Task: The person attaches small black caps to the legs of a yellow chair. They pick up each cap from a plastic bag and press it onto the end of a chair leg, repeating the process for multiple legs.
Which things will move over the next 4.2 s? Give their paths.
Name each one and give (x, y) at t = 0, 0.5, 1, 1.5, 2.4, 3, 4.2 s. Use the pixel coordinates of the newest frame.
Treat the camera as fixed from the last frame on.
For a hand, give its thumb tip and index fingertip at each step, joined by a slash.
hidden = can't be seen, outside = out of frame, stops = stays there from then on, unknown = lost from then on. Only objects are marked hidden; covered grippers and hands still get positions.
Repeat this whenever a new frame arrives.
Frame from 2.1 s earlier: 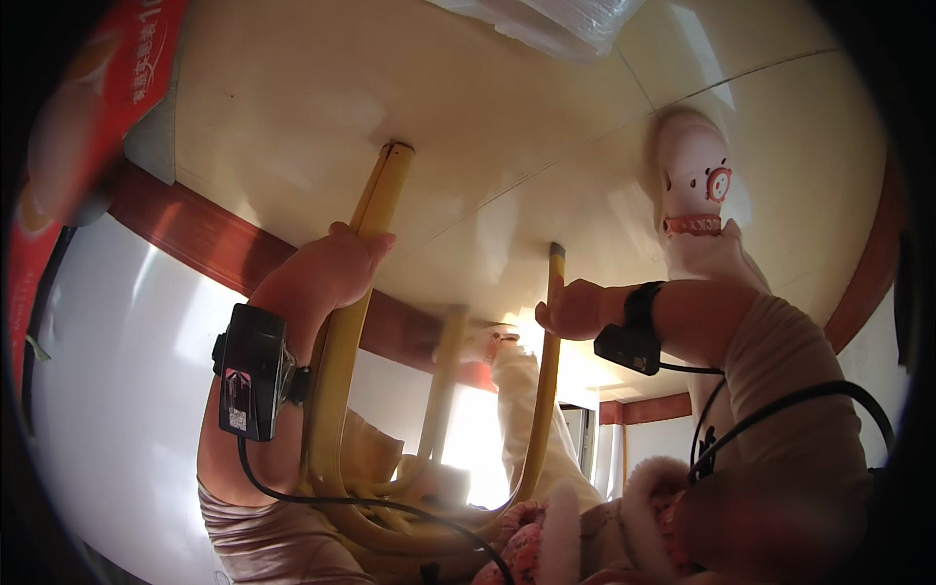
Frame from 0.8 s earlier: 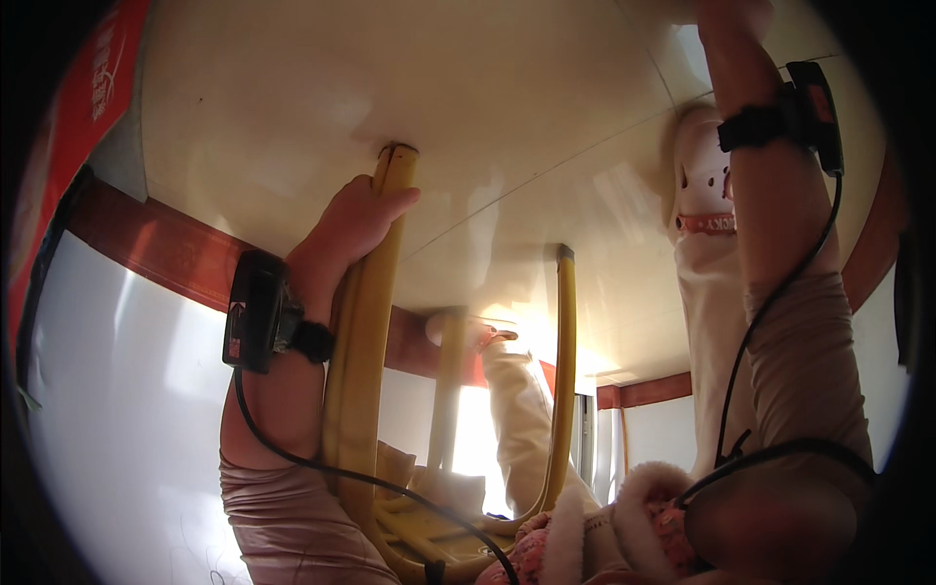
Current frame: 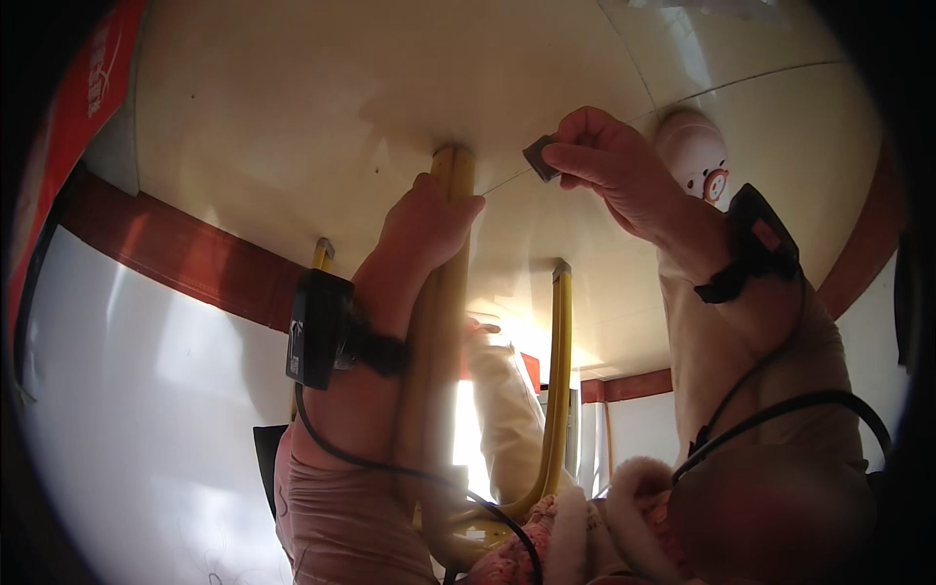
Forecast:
yellow chair: (446, 497) (437, 471) (426, 472) stops
small dark chair leg cap: (543, 158) (496, 157) (452, 104) (433, 120) (394, 140) (419, 121) (451, 161)
left hand: (479, 201)/(431, 201) (479, 162)/(471, 144) (446, 128)/(441, 123) (433, 131)/(410, 131) (385, 149)/(373, 150) (412, 134)/(407, 130) (431, 182)/(415, 191)
right hand: (553, 143)/(558, 148) (504, 130)/(498, 148) (456, 119)/(462, 89) (452, 127)/(445, 121) (497, 148)/(515, 154) (427, 130)/(436, 117) (475, 157)/(487, 156)

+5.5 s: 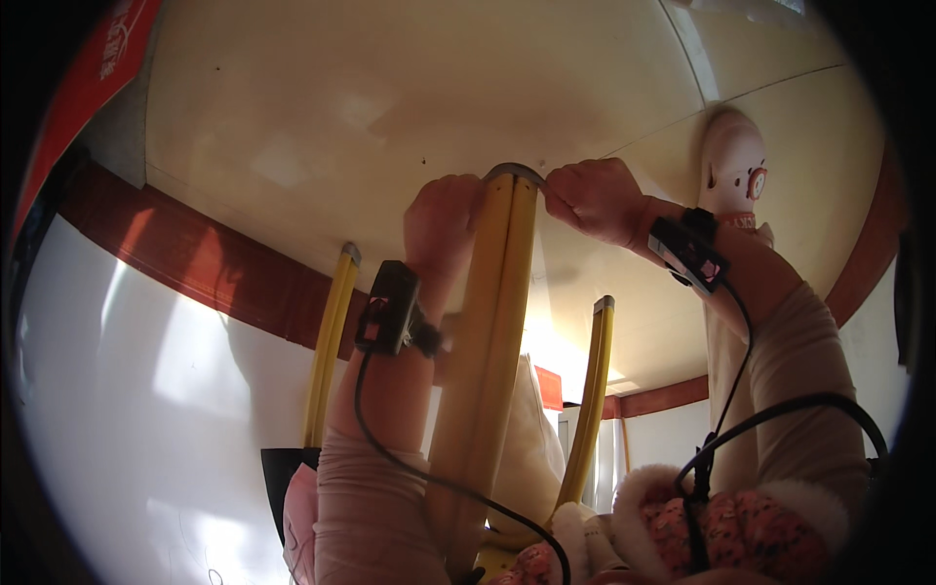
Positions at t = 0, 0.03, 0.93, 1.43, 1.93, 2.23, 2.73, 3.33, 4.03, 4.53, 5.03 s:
yellow chair: (465, 497) (466, 496) (461, 495) (461, 500) (457, 490) (457, 485) (444, 480) (447, 484) (441, 485) stops
small dark chair leg cap: (513, 171) (513, 169) (510, 176) (512, 177) (514, 182) (513, 187) (499, 185) (490, 177) (489, 175) (488, 173) (480, 174)
left hand: (487, 193)/(474, 200) (484, 193)/(473, 199) (487, 205)/(472, 210) (499, 211)/(490, 214) (501, 216)/(500, 214) (505, 214)/(504, 212) (450, 208)/(457, 211) (470, 180)/(473, 176) (466, 182)/(466, 177) (465, 177)/(464, 170) (449, 186)/(478, 185)
right hand: (553, 194)/(567, 195) (552, 192)/(566, 194) (551, 187)/(559, 189) (555, 206)/(561, 207) (553, 217)/(571, 226) (548, 237)/(564, 245) (524, 189)/(530, 187) (511, 178)/(522, 174) (498, 163)/(496, 171) (504, 179)/(493, 182) (508, 189)/(483, 164)

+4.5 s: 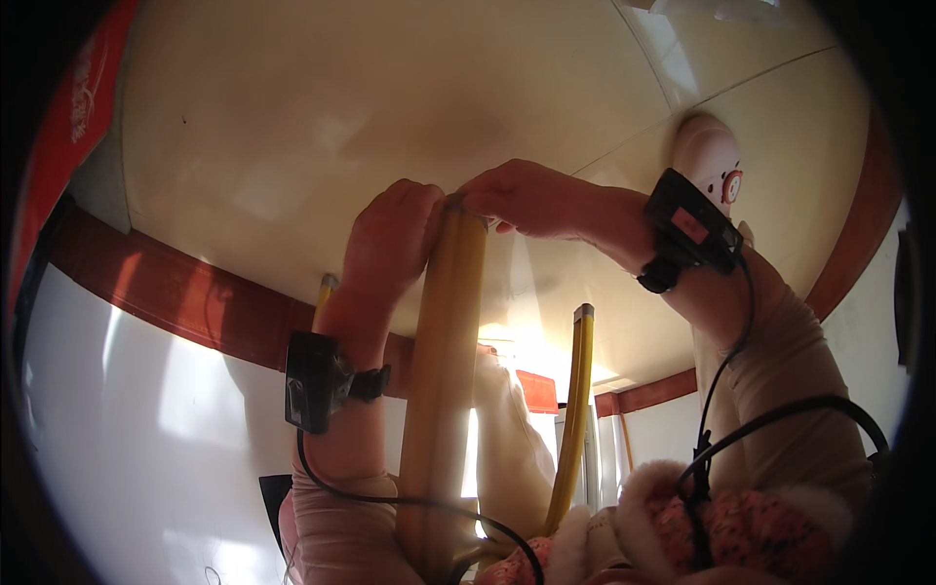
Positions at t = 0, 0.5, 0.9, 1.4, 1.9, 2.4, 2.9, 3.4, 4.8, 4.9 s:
yellow chair: (439, 497) (436, 494) (434, 494) (459, 512) (410, 512) (421, 512) (424, 515) (429, 509) (417, 526) (417, 526)
small dark chair leg cap: (456, 202) (448, 204) (458, 206) (456, 192) (336, 186) (349, 179) (342, 173) (348, 170) (342, 179) (342, 179)
white plastic bag: (717, 9) (717, 9) (717, 9) (717, 9) (717, 9) (717, 9) (717, 9) (717, 9) hidden outside
left hand: (435, 208)/(434, 201) (421, 217)/(449, 213) (422, 206)/(457, 222) (431, 182)/(439, 218) (312, 196)/(317, 234) (350, 188)/(318, 199) (335, 180)/(312, 181) (345, 180)/(321, 175) (660, 6)/(631, 6) (690, 51)/(670, 55)
right hand: (472, 206)/(463, 209) (476, 217)/(451, 194) (505, 194)/(476, 182) (619, 185)/(600, 175) (686, 181)/(672, 169) (675, 185)/(663, 171) (669, 187)/(657, 178) (669, 182)/(657, 174) (653, 197)/(646, 185) (654, 194)/(646, 182)

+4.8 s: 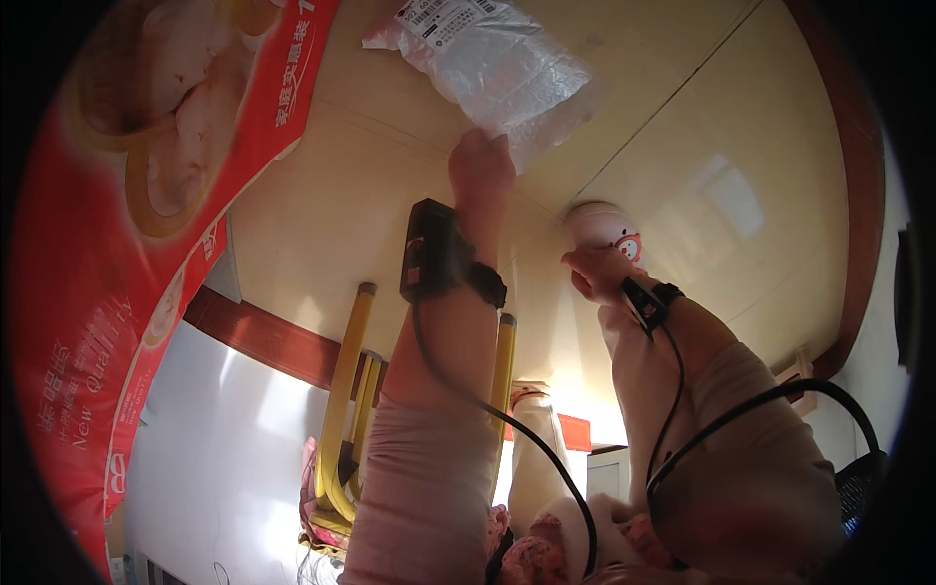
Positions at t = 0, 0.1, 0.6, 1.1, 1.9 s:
white plastic bag: (497, 70) (510, 105) (555, 326) (597, 485) outside
left hand: (506, 139)/(495, 142) (519, 179)/(518, 182) (589, 345)/(597, 343) (603, 493)/(612, 472) outside
right hand: (579, 274)/(570, 266) (579, 272)/(571, 263) (616, 305)/(605, 288) (638, 511)/(627, 492) outside/(622, 582)

